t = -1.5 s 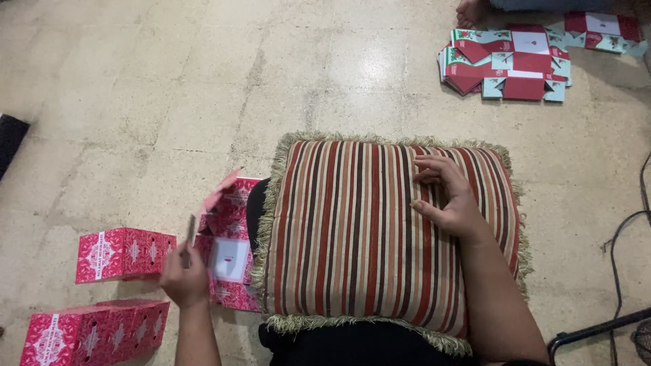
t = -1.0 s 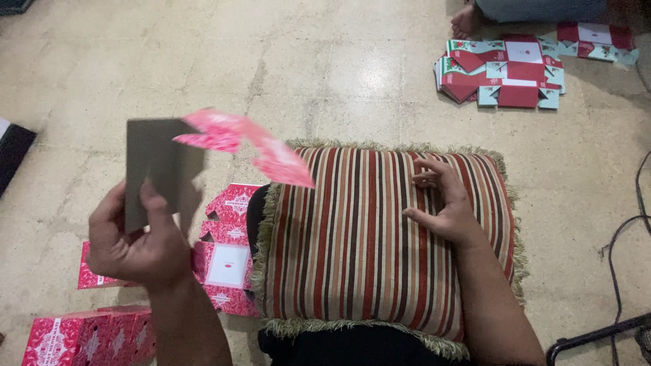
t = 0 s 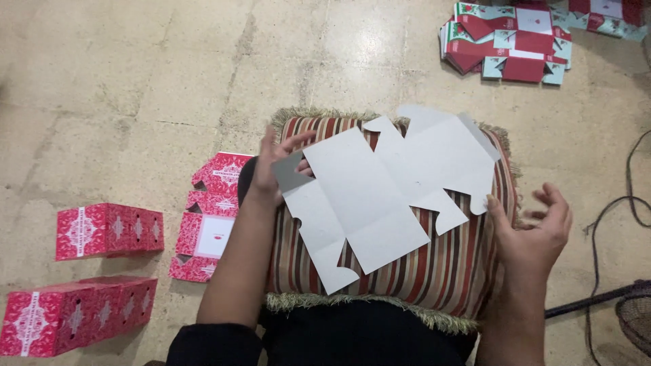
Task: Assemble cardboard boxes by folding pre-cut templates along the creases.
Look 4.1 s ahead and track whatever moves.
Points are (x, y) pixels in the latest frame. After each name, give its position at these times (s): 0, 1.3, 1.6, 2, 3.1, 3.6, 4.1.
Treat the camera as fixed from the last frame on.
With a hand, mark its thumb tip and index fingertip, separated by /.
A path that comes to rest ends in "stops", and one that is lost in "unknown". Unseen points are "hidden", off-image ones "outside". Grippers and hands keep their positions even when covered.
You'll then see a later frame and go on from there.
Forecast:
pink patterned cardboard box template: (387, 193) (393, 184) (401, 191) (400, 194) (431, 207) (437, 227) (450, 215)
left hand: (269, 125)/(313, 133) (343, 249)/(343, 214) (366, 273)/(355, 219) (383, 292)/(386, 245) (378, 258)/(370, 221) (350, 322)/(351, 226) (358, 249)/(347, 202)
right hand: (492, 198)/(548, 184) (418, 232)/(417, 218) (476, 262)/(466, 240) (426, 304)/(462, 268) (444, 252)/(441, 207) (421, 260)/(436, 213) (406, 255)/(409, 199)

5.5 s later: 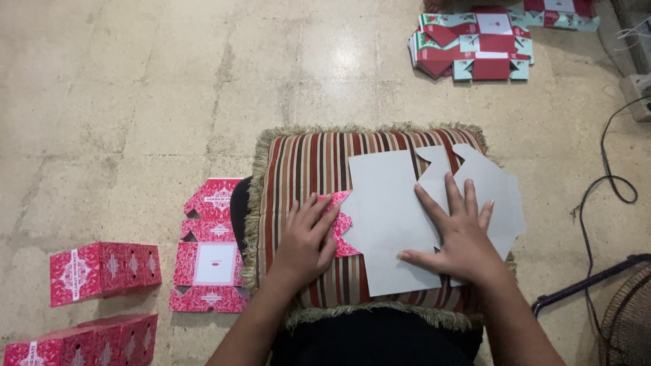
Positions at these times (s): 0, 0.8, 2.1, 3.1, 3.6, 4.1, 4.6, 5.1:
pink patterned cardboard box template: (422, 219) (424, 219) (402, 187) (386, 195) (389, 184) (363, 185) (348, 193) (347, 193)
left hand: (328, 237)/(341, 206) (371, 240)/(351, 191) (345, 256)/(337, 212) (302, 263)/(303, 245) (338, 224)/(316, 195) (384, 251)/(384, 236) (385, 229)/(390, 206) (383, 228)/(387, 205)
right hand: (398, 259)/(416, 187) (395, 258)/(414, 188) (418, 224)/(424, 189) (442, 269)/(450, 272) (452, 224)/(473, 216) (432, 202)/(436, 197) (430, 207)/(429, 202) (420, 202)/(420, 199)

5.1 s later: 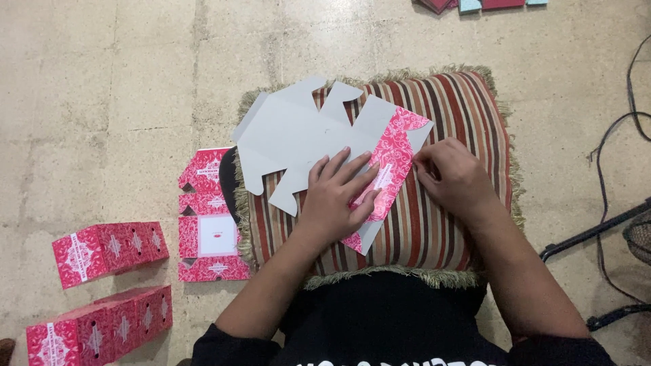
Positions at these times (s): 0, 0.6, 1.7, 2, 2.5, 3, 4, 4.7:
left hand: (376, 194)/(380, 168) (375, 194)/(378, 170) (375, 194)/(378, 171) (377, 194)/(378, 170) (373, 196)/(378, 172) (374, 197)/(378, 171) (375, 196)/(377, 171) (399, 255)/(380, 188)
right hand: (417, 161)/(417, 158) (398, 205)/(401, 203) (398, 199)/(405, 198) (385, 228)/(392, 229) (419, 155)/(428, 161) (418, 181)/(423, 183) (402, 195)/(406, 198) (430, 196)/(437, 195)

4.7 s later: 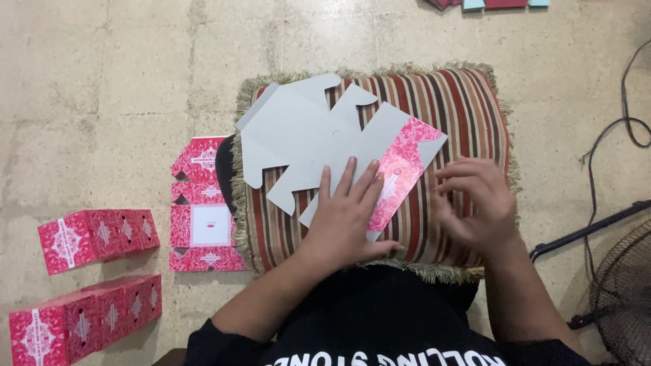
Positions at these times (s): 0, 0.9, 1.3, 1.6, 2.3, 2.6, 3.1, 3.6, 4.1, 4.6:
pink patterned cardboard box template: (341, 153) (351, 177) (355, 177) (352, 174) (353, 167) stops
left hand: (399, 249)/(382, 181) (338, 202)/(355, 184) (332, 191)/(332, 159) (338, 192)/(359, 156) (362, 186)/(376, 158) (357, 187)/(377, 158) (367, 189)/(375, 159) stops
right hand: (432, 190)/(439, 190) (439, 194)/(444, 190) (398, 187)/(403, 173) (393, 184)/(394, 169) (409, 172)/(412, 165) (404, 191)/(404, 186) (405, 179)/(411, 182) (381, 212)/(390, 222) (362, 235)/(359, 229) (391, 226)/(381, 200)

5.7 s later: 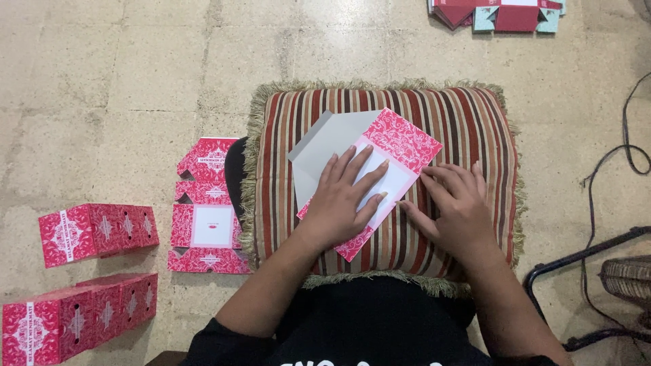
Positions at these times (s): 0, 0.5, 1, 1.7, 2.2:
right hand: (403, 203)/(420, 177) (394, 205)/(418, 180) (386, 217)/(407, 191) (371, 242)/(390, 214) (360, 257)/(379, 229)

